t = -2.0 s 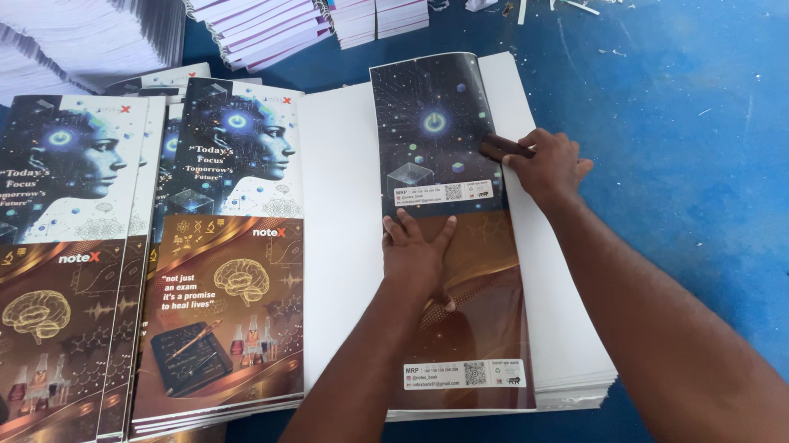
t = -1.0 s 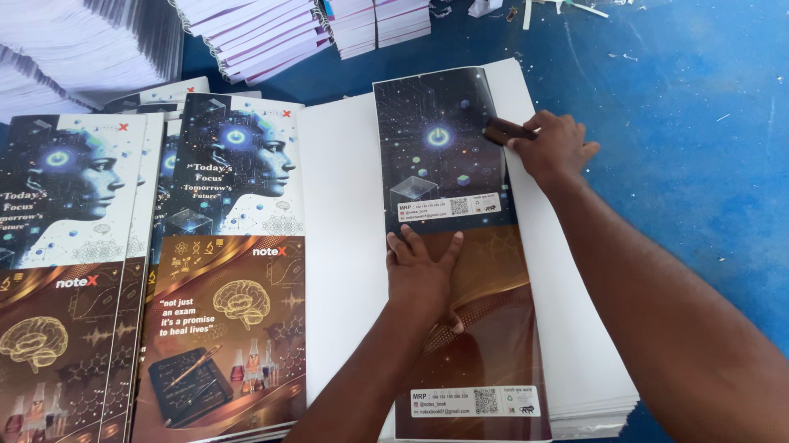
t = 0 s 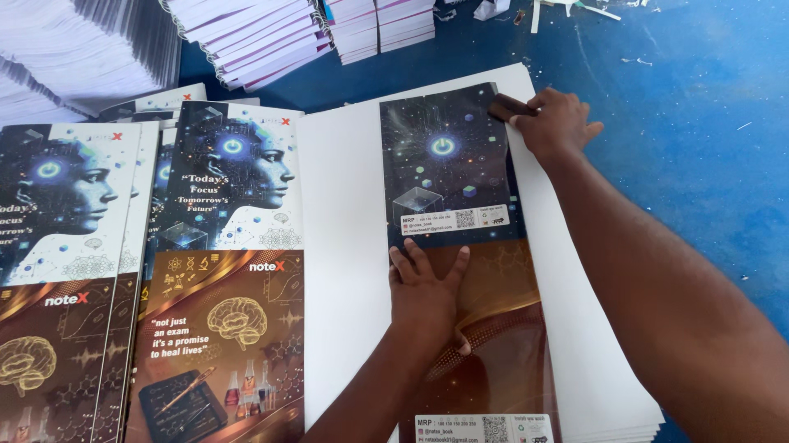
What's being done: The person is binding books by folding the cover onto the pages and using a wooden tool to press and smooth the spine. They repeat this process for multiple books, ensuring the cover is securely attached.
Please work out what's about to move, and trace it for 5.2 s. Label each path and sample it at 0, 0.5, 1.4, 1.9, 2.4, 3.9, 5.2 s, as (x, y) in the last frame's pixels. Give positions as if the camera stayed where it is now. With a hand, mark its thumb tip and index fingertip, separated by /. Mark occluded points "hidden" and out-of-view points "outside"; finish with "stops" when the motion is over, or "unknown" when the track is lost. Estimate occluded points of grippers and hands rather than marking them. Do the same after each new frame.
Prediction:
brown wooden creasing tool: (512, 110) (508, 96) (501, 100) (503, 133) (502, 164) (506, 217) (514, 259)
right hand: (515, 122)/(530, 110) (513, 110)/(527, 101) (507, 113)/(516, 95) (511, 144)/(515, 123) (511, 173)/(513, 152) (514, 228)/(512, 200) (527, 266)/(518, 241)

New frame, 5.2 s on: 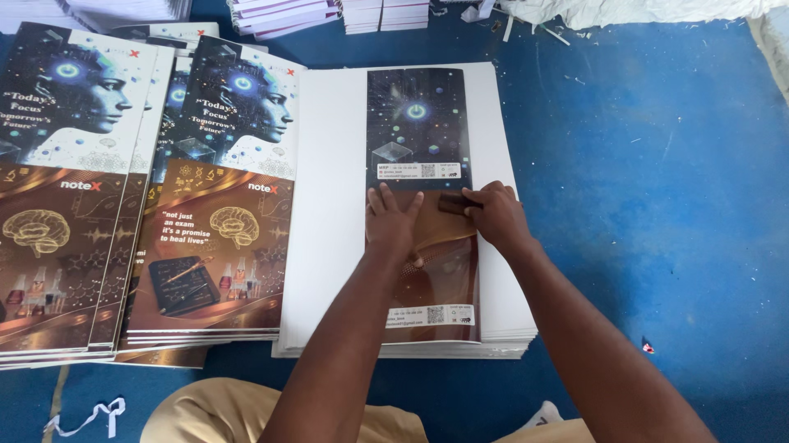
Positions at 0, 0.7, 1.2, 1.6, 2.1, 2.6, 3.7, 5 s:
brown wooden creasing tool: (460, 204) (461, 221) (461, 240) (460, 255) (463, 278) (468, 293) (485, 327) (551, 264)
left hand: (418, 268)/(420, 191) (416, 258)/(418, 208) (415, 239)/(421, 212) (414, 250)/(419, 213) (416, 255)/(420, 212) (416, 261)/(420, 212) (415, 261)/(421, 212) (412, 253)/(408, 231)
right hand: (468, 210)/(465, 191) (469, 225)/(466, 204) (470, 243)/(466, 223) (472, 256)/(465, 237) (472, 278)/(461, 260) (477, 289)/(464, 276) (488, 312)/(476, 313) (551, 259)/(559, 242)

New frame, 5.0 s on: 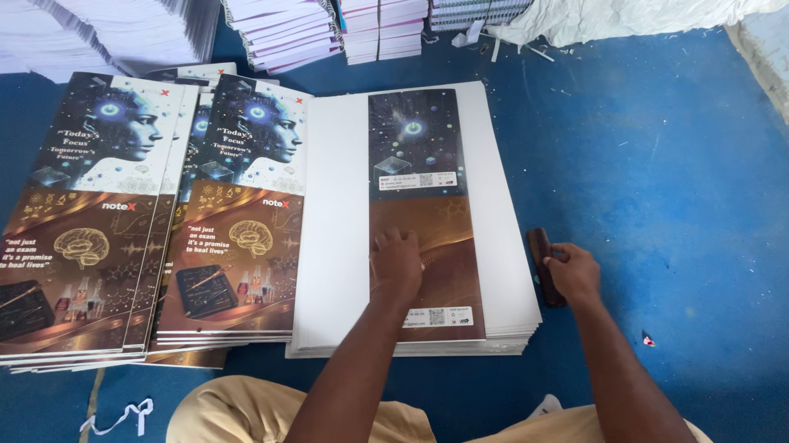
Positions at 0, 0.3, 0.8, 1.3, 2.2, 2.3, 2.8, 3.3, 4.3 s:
printed notebook cover sheet: (422, 207) (421, 208) (421, 211) (422, 211) (418, 202) (416, 203) (397, 197) (360, 187) (246, 172)
left hand: (413, 259)/(409, 239) (419, 267)/(408, 236) (418, 268)/(411, 231) (420, 255)/(413, 250) (479, 267)/(419, 218) (474, 262)/(422, 215) (430, 241)/(409, 207) (357, 239)/(340, 192) (213, 230)/(187, 171)
right hand: (546, 261)/(553, 245) (534, 255)/(545, 237) (488, 257)/(498, 243) (473, 262)/(481, 249) (500, 233)/(463, 238) (498, 234)/(461, 241) (486, 242)/(467, 252) (484, 244)/(468, 254) (474, 248)/(468, 247)

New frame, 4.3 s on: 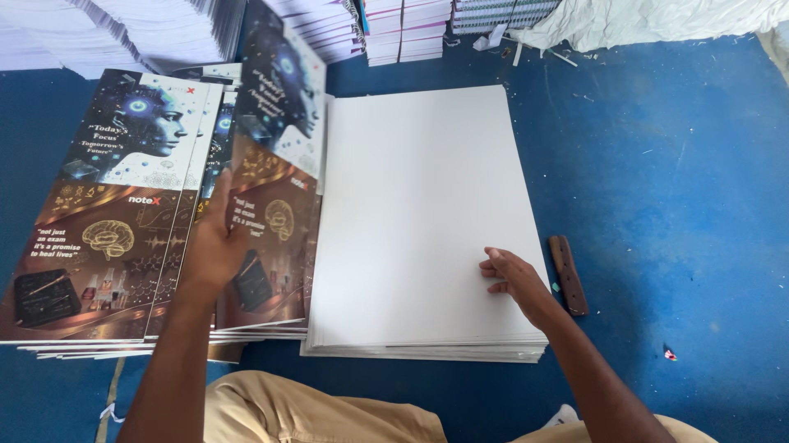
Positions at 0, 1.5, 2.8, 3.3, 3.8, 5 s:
printed notebook cover sheet: (274, 172) (265, 199) stops
printed notebook cover sheet: (424, 212) (424, 212) (426, 213) (428, 211) (429, 211) (446, 213)
left hand: (241, 227)/(219, 170) (231, 257)/(220, 220) (317, 265)/(316, 248) (317, 266)/(316, 250) (323, 263)/(308, 252) (347, 271)/(337, 254)
right hand: (494, 253)/(487, 252) (501, 274)/(504, 253) (511, 270)/(545, 260) (532, 255)/(544, 251) (536, 255)/(537, 253) (550, 261)/(554, 259)

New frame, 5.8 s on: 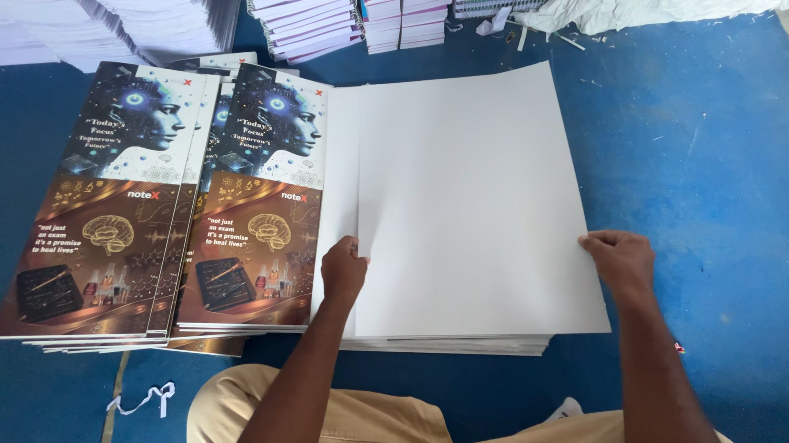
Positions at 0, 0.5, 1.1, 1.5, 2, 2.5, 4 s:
printed notebook cover sheet: (467, 202) (476, 202) (476, 206) (476, 205) (471, 204) (483, 197) (447, 190)
left hand: (367, 261)/(358, 245) (376, 259)/(366, 241) (381, 252)/(384, 235) (389, 251)/(391, 242) (387, 250)/(397, 241) (411, 236)/(398, 237) (418, 220)/(412, 225)
right hand: (583, 241)/(587, 240) (589, 238)/(595, 237) (570, 236)/(573, 238) (527, 227)/(534, 231) (484, 230)/(492, 235) (446, 239)/(454, 248) (464, 206)/(480, 184)

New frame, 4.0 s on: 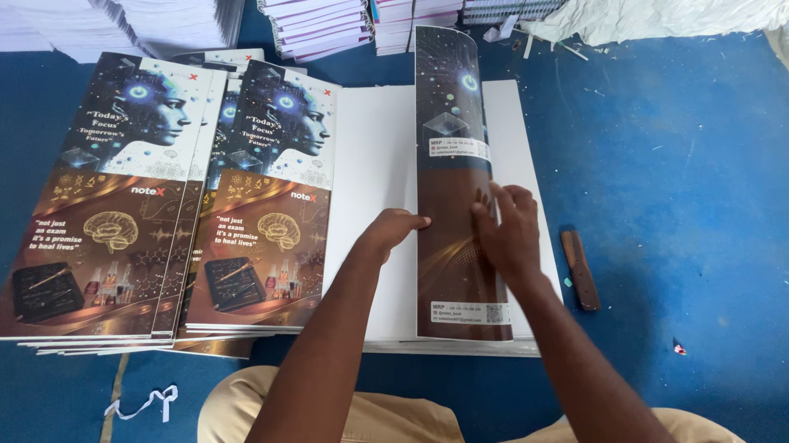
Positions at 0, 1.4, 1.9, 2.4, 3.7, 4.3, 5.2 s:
printed notebook cover sheet: (459, 191) (438, 193) (435, 194) (433, 195) (436, 199) (436, 192) (434, 191)
left hand: (428, 221)/(420, 225) (401, 229)/(385, 235) (393, 235)/(380, 224) (381, 230)/(380, 221) (399, 231)/(400, 231) (423, 252)/(411, 220) (419, 257)/(408, 225)
right hand: (478, 207)/(493, 185) (449, 213)/(471, 174) (446, 216)/(468, 176) (443, 217)/(464, 177) (443, 219)/(461, 186) (444, 219)/(462, 189) (442, 219)/(480, 188)

